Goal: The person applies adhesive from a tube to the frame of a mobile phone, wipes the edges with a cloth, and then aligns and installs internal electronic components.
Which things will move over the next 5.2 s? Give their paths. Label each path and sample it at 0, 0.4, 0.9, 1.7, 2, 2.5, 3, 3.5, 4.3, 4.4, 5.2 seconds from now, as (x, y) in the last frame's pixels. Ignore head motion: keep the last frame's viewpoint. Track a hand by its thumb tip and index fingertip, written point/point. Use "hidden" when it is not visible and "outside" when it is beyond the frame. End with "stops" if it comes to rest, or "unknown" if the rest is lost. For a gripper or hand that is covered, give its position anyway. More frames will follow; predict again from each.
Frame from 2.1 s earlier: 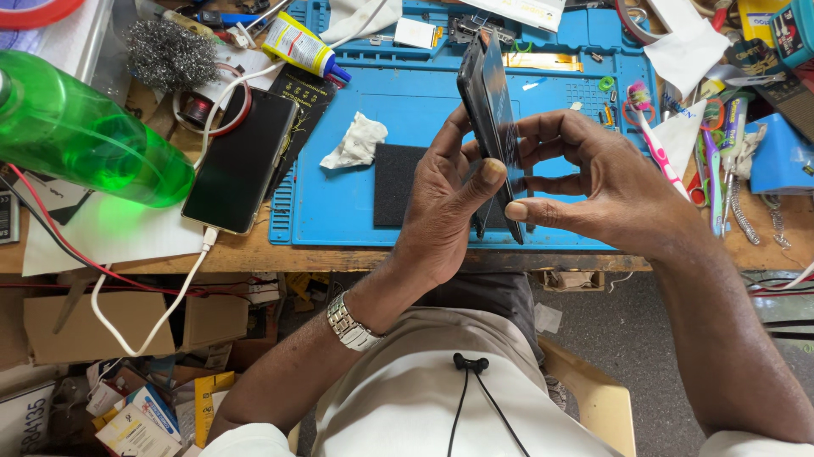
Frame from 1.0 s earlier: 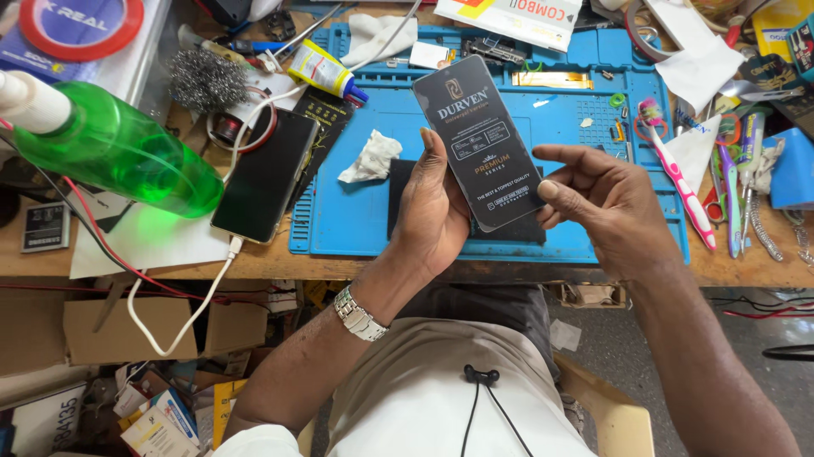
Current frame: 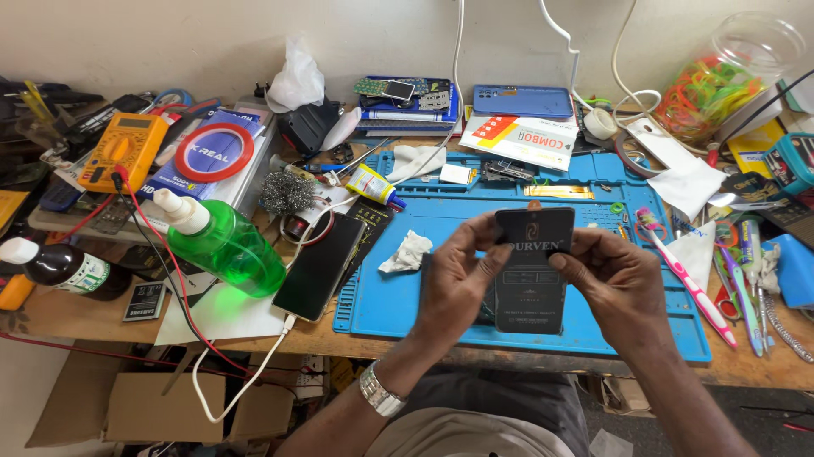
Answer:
opened smartphone with Durven screen film: (532, 269) (528, 273) (528, 276) (512, 248) (524, 218) (520, 204) (522, 200) (521, 200) (522, 239) (526, 240) (528, 253)
left hand: (508, 251)/(511, 223) (501, 237)/(504, 218) (502, 243)/(504, 223) (484, 216)/(487, 194) (485, 210)/(472, 179) (494, 246)/(492, 237) (495, 252)/(492, 237) (496, 252)/(492, 236) (496, 278)/(488, 272) (498, 280)/(491, 275) (498, 289)/(497, 281)
right hand: (554, 263)/(555, 241) (549, 266)/(552, 244) (547, 268)/(550, 247) (539, 271)/(536, 242) (549, 245)/(542, 221) (535, 243)/(532, 203) (527, 257)/(534, 198) (526, 258)/(535, 197) (570, 195)/(565, 177) (569, 194)/(563, 184) (569, 207)/(565, 209)

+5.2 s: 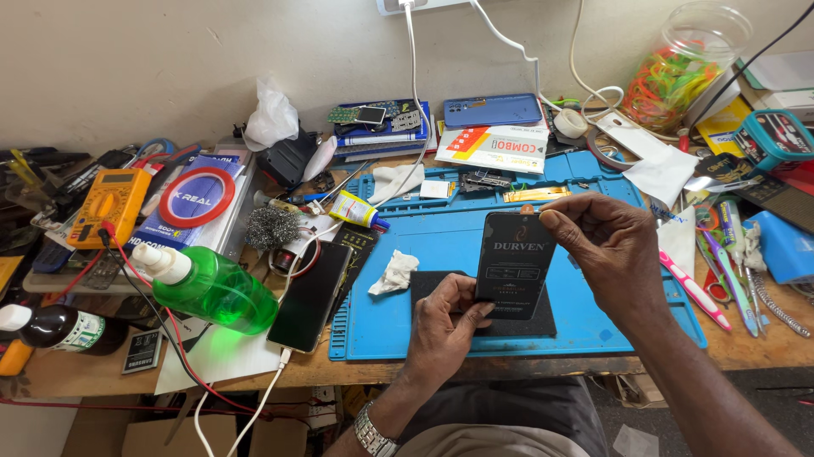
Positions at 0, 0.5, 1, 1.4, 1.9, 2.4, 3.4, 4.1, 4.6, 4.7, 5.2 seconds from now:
opened smartphone with Durven screen film: (514, 265) (517, 269) (499, 261) (500, 260) (500, 260) (502, 263) (497, 246) (499, 262) (496, 257) (496, 255) (493, 236)
left hand: (491, 303)/(490, 296) (496, 310)/(484, 300) (484, 251)/(484, 231) (484, 252)/(480, 237) (484, 249)/(486, 232) (483, 246)/(482, 234) (493, 290)/(500, 277) (488, 281)/(493, 268) (489, 289)/(482, 270) (485, 300)/(463, 270) (470, 279)/(473, 264)
right hand: (545, 217)/(543, 219) (540, 225)/(538, 215) (524, 245)/(528, 228) (522, 246)/(524, 230) (523, 244)/(525, 227) (526, 240)/(522, 227) (525, 250)/(509, 238) (521, 281)/(521, 273) (524, 282)/(520, 276) (529, 284)/(521, 279) (512, 325)/(524, 272)

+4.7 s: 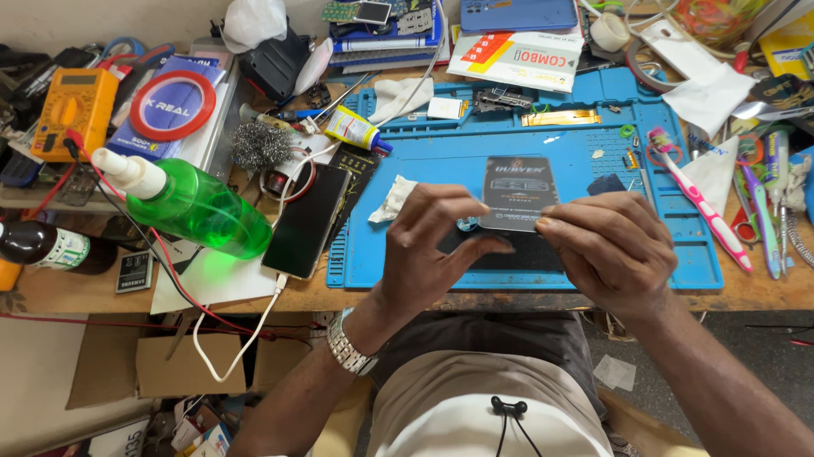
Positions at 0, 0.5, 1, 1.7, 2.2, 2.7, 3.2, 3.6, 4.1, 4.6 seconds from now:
opened smartphone with Durven screen film: (519, 194) (514, 172) (520, 159) (526, 162) (520, 172) (525, 173) (529, 170) (521, 167) (491, 200) (496, 250)
left hand: (502, 244)/(480, 210) (484, 220)/(488, 204) (490, 199)/(493, 180) (495, 188)/(501, 178) (491, 178)/(497, 178) (497, 216)/(499, 172) (503, 217)/(505, 166) (487, 187)/(494, 181) (451, 198)/(464, 192) (454, 231)/(468, 213)
right hand: (552, 229)/(545, 223) (527, 272)/(548, 214) (533, 201)/(531, 174) (539, 188)/(533, 173) (536, 189)/(532, 179) (541, 183)/(536, 176) (544, 174)/(538, 172) (536, 184)/(535, 173) (495, 254)/(500, 214) (539, 245)/(494, 216)

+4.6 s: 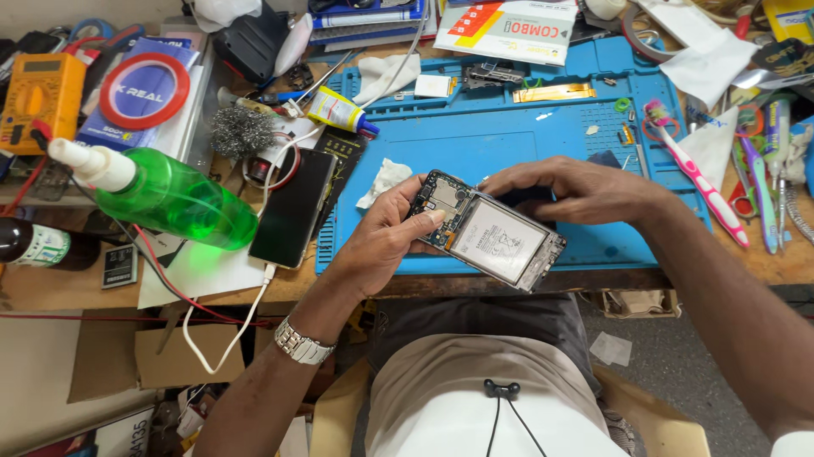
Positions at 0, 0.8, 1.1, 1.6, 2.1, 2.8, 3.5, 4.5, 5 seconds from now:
opened smartphone with Durven screen film: (486, 231) (469, 218) (470, 222) stops
small teal circuit board: hidden (533, 196) (529, 203) (538, 197) (530, 216) (527, 219) stops
left hand: (442, 212)/(456, 193) (448, 257)/(417, 181) (444, 263)/(422, 190) (468, 265)/(455, 190) (473, 260)/(464, 196) (471, 255)/(464, 197) (471, 256)/(464, 198) (473, 258)/(475, 206) (474, 260)/(465, 193)
right hand: (531, 224)/(484, 195) (546, 184)/(533, 167) (543, 209)/(530, 186) (550, 200)/(532, 180) (542, 223)/(537, 197) (536, 232)/(535, 202) stops

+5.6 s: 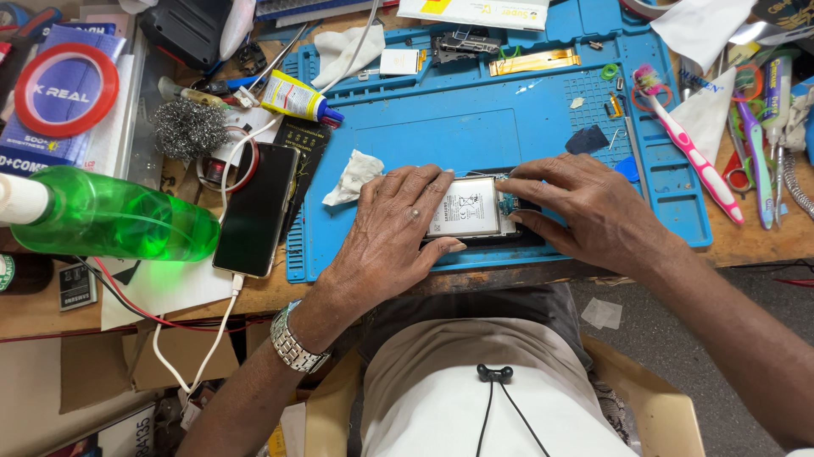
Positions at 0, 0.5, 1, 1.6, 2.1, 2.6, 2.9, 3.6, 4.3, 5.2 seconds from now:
opened smartphone with Durven screen film: (457, 208) (456, 207) (461, 208) (471, 210) (444, 214) (428, 215) (424, 216) (436, 211) (464, 204) (459, 204)
left hand: (462, 249)/(446, 173) (463, 249)/(450, 174) (476, 249)/(486, 187) (478, 250)/(473, 172) (433, 256)/(411, 179) (420, 251)/(400, 185) (418, 253)/(401, 189) (421, 253)/(405, 190) (471, 263)/(471, 197) (483, 259)/(481, 196)
right hand: (518, 216)/(501, 183) (521, 220)/(509, 185) (520, 219)/(512, 188) (522, 223)/(515, 193) (510, 198)/(496, 176) (455, 190)/(433, 179) (467, 195)/(443, 184) (535, 188)/(504, 177) (548, 221)/(520, 197) (545, 212)/(505, 194)

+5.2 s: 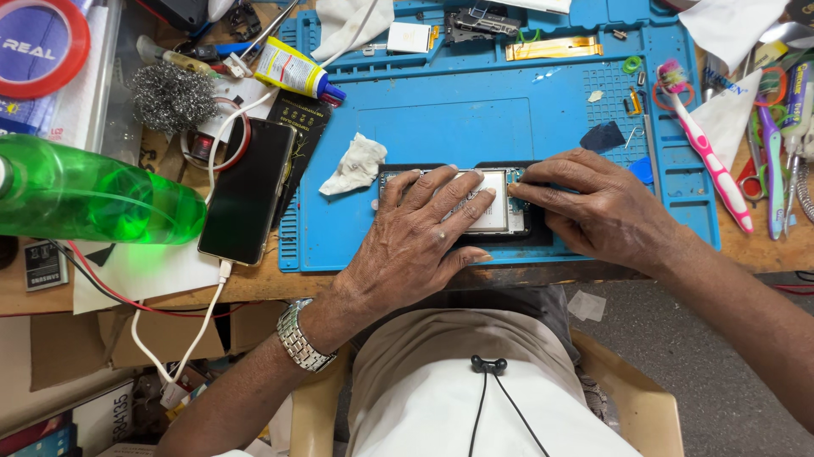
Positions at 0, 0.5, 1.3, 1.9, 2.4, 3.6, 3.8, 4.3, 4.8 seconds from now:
yellow adhesive tube with blue nozzle: hidden hidden hidden hidden hidden (340, 183) (514, 325) (526, 341) (658, 223)
left hand: (487, 260)/(488, 193) (483, 249)/(488, 194) (483, 250)/(487, 195) (481, 250)/(486, 196) (473, 242)/(476, 189) (348, 224)/(296, 201) (489, 382)/(472, 358) (486, 375)/(457, 336) (480, 236)/(475, 219)
right hand: (552, 212)/(513, 191) (540, 206)/(514, 195) (544, 206)/(514, 188) (532, 200)/(517, 191) (555, 193)/(520, 182) (611, 269)/(607, 208) (550, 331)/(525, 283) (527, 342)/(535, 311) (656, 229)/(662, 219)

